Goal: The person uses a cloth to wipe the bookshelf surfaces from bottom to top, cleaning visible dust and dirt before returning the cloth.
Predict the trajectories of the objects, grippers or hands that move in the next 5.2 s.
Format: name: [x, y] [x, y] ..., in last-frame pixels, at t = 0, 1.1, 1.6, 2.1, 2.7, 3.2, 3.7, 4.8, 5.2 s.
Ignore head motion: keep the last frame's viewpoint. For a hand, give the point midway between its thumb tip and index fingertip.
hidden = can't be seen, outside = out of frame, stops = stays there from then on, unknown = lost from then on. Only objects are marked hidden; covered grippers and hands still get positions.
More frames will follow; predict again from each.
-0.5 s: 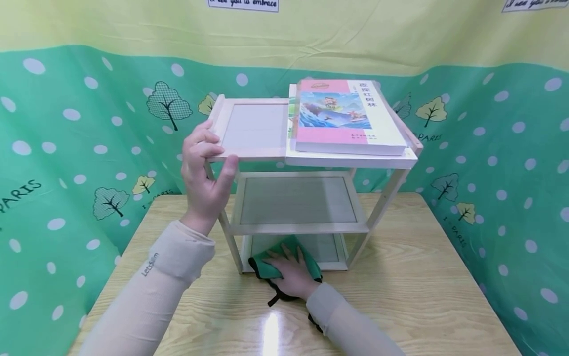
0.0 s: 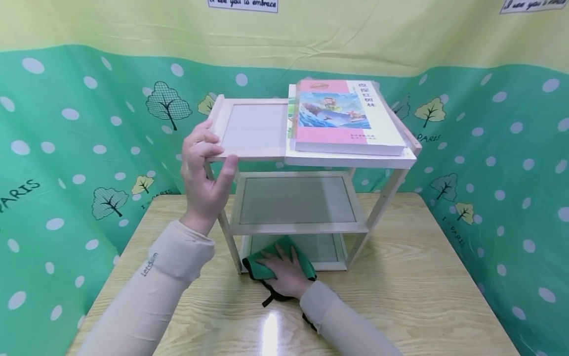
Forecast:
green cloth with black trim: [279, 264] [274, 262] [274, 262] [278, 263] [283, 264] [290, 265] hidden [318, 262] [317, 263]

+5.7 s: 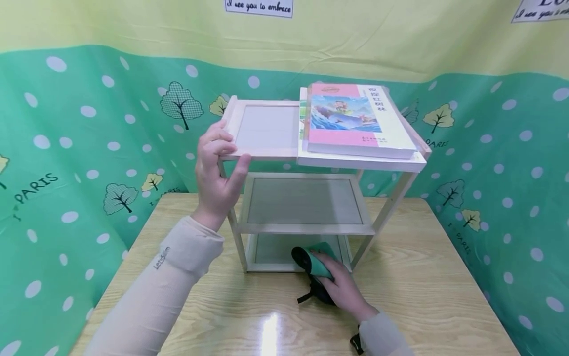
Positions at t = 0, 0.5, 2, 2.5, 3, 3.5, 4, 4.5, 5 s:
green cloth with black trim: [318, 266] [321, 266] [342, 198] [332, 206] [332, 206] [331, 206] [326, 206] [321, 206] [317, 207]
left hand: [233, 151] [226, 146] [221, 143] stops
right hand: [309, 265] [318, 265] [342, 190] [318, 201] unknown

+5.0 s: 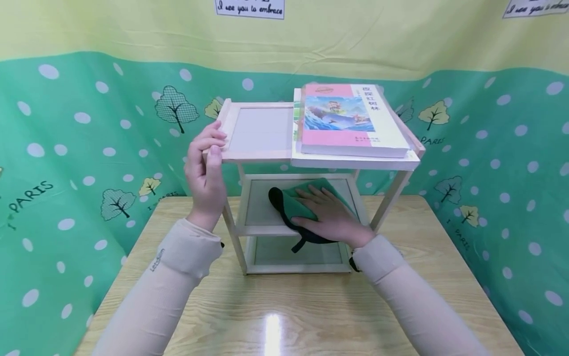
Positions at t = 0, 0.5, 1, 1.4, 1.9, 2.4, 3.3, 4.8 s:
green cloth with black trim: [314, 207] [310, 207] [305, 208] [301, 207] [297, 207] [287, 207] [271, 209] [270, 206]

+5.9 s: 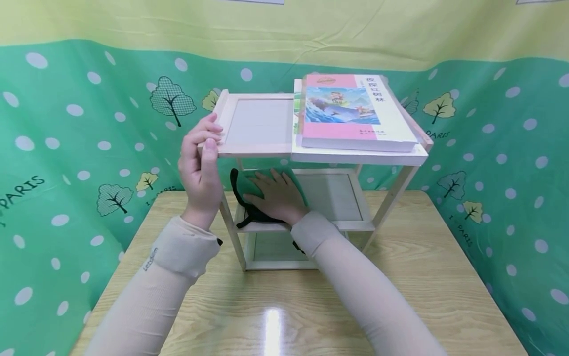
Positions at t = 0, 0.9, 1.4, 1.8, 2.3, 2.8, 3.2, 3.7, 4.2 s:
green cloth with black trim: hidden hidden hidden [275, 196] [300, 195] [324, 193] [325, 192] stops

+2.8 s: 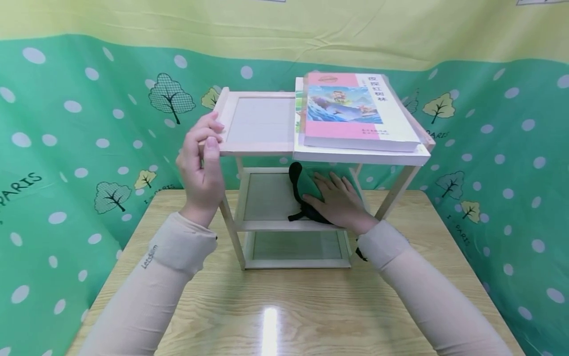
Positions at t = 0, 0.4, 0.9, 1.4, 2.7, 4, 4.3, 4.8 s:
green cloth with black trim: [325, 192] [325, 191] [325, 190] [326, 187] [327, 185] [291, 192] [281, 195] [272, 196]
right hand: [304, 186] [306, 185] [306, 182] [310, 178] [311, 170] [272, 186] [260, 189] [253, 193]

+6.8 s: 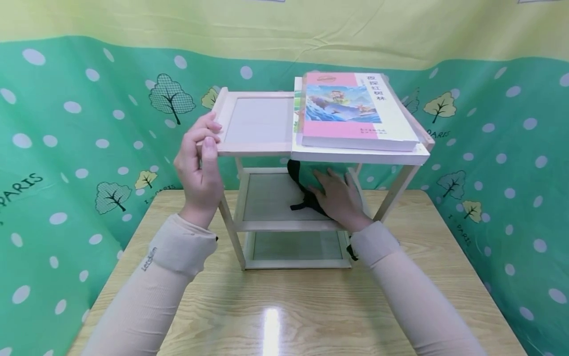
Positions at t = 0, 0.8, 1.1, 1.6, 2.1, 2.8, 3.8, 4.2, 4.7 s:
green cloth with black trim: [324, 187] [333, 185] [331, 186] [328, 186] [325, 199] [324, 208] [298, 215] [283, 215] [272, 215]
right hand: [308, 179] [320, 172] [319, 175] [320, 186] [326, 195] [312, 212] [276, 220] [261, 223] [249, 224]

